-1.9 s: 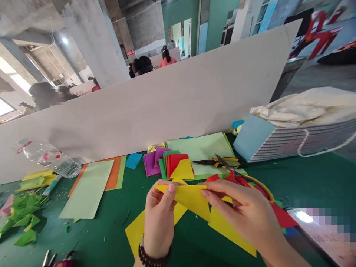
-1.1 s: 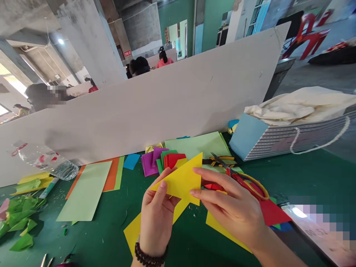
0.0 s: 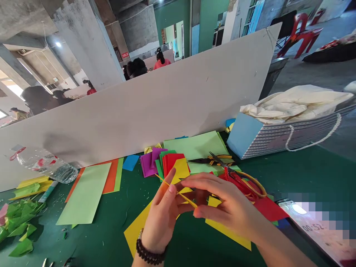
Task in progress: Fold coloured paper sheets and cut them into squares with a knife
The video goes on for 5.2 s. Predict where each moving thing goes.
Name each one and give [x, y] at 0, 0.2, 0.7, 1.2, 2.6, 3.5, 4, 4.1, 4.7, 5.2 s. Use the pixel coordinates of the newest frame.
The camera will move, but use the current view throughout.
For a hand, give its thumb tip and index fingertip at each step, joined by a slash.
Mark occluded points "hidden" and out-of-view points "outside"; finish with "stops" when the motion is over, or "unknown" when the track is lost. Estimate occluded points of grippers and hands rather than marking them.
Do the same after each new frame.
creased yellow paper square: [179, 194] [184, 196] [190, 196] [183, 198] [180, 187] [180, 166] stops
left hand: [173, 183]/[175, 168] [180, 185]/[181, 169] [176, 188]/[178, 183] [168, 181]/[170, 176] [173, 183]/[166, 167] [176, 167]/[172, 156] [174, 162]/[170, 157] [173, 163]/[170, 155] [170, 166]/[165, 149] [166, 235]/[165, 212]
right hand: [192, 210]/[181, 187] [201, 219]/[184, 188] [208, 179]/[201, 166] [202, 182]/[194, 170] [192, 185]/[189, 177] [286, 171]/[282, 150] [300, 167]/[283, 153] [299, 167]/[280, 155] [334, 177]/[320, 158] [235, 201]/[228, 192]

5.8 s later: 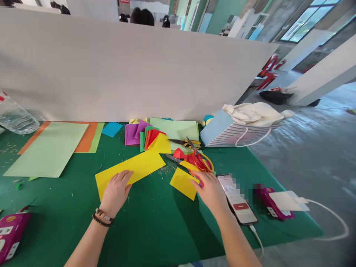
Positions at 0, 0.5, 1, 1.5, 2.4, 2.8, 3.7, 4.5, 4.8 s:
small yellow paper offcut: [184, 183] [184, 182] [217, 186] [205, 186] [200, 179] [203, 176] [206, 178] stops
long yellow paper strip: [131, 171] [129, 168] [130, 169] [130, 169] [130, 169] [130, 169] [135, 170] [149, 230] [152, 229]
yellow-handled knife: [184, 164] [184, 164] [184, 164] [184, 164] [186, 162] [182, 152] [193, 163] stops
left hand: [129, 183]/[135, 174] [129, 179]/[133, 170] [131, 181]/[133, 174] [130, 182]/[134, 174] [193, 171]/[193, 164] [189, 162]/[190, 155] [144, 180]/[141, 167] [128, 245]/[137, 244] [138, 247]/[141, 245]
right hand: [191, 179]/[190, 172] [187, 192]/[187, 184] [227, 198]/[224, 193] [212, 200]/[205, 195] [202, 190]/[199, 185] [203, 184]/[202, 183] [191, 185]/[190, 181] [185, 223]/[176, 225] [189, 223]/[180, 223]

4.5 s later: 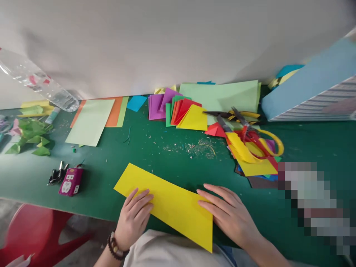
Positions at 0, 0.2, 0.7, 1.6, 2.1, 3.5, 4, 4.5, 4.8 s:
long yellow paper strip: [167, 202] [171, 201] [165, 198] [168, 193] [162, 186] [159, 179] stops
left hand: [148, 207]/[156, 208] [158, 210]/[160, 210] [151, 208]/[159, 215] [168, 211]/[174, 209] [176, 194]/[197, 198] [180, 202]/[191, 202] [180, 202]/[191, 201] [177, 196]/[188, 195] [177, 195]/[187, 194]
right hand: [210, 203]/[199, 203] [217, 204]/[205, 202] [227, 203]/[222, 209] [214, 198]/[209, 193] [199, 185]/[201, 172] [213, 180]/[208, 180] [209, 181]/[209, 185] [213, 176]/[209, 179] [213, 175]/[208, 178]

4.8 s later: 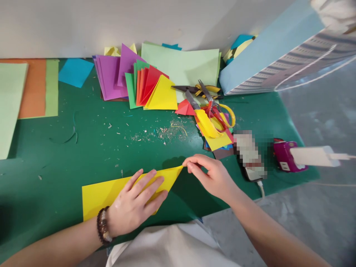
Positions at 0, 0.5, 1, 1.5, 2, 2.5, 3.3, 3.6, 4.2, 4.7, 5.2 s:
left hand: [155, 198]/[167, 193] [156, 199]/[167, 196] [156, 200]/[167, 195] [160, 216]/[171, 198] [164, 211]/[168, 194] [162, 209]/[168, 191] [162, 207]/[169, 190] stops
right hand: [189, 164]/[184, 168] [182, 169]/[180, 168] [197, 154]/[195, 153] [179, 198]/[171, 188] [176, 199]/[168, 186] [174, 198]/[167, 185] [174, 196]/[168, 184] stops

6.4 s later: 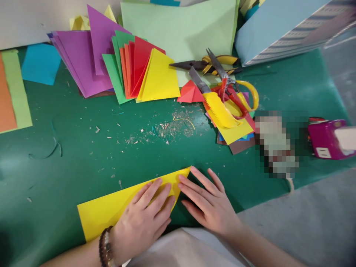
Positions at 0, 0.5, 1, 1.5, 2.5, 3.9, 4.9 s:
left hand: [170, 217]/[175, 199] [171, 217]/[175, 199] [170, 215]/[174, 201] [166, 205]/[176, 186] [166, 206]/[184, 189] [169, 208]/[179, 189] [171, 208]/[177, 190]
right hand: [187, 198]/[177, 186] [186, 198]/[177, 187] [191, 193]/[183, 183] [192, 187]/[183, 178] [194, 187]/[185, 178] [184, 182]/[187, 175] [183, 180]/[186, 174]

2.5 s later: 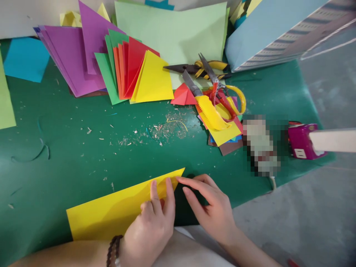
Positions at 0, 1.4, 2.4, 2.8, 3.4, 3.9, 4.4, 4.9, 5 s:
left hand: [159, 208]/[178, 191] [162, 210]/[172, 191] stops
right hand: [187, 188]/[178, 179] [177, 183]/[180, 177] [176, 182]/[179, 175] [188, 191]/[179, 188] [186, 187]/[178, 185] [190, 178]/[182, 175] [196, 170]/[191, 167] [188, 167]/[185, 168] [189, 168]/[186, 168]

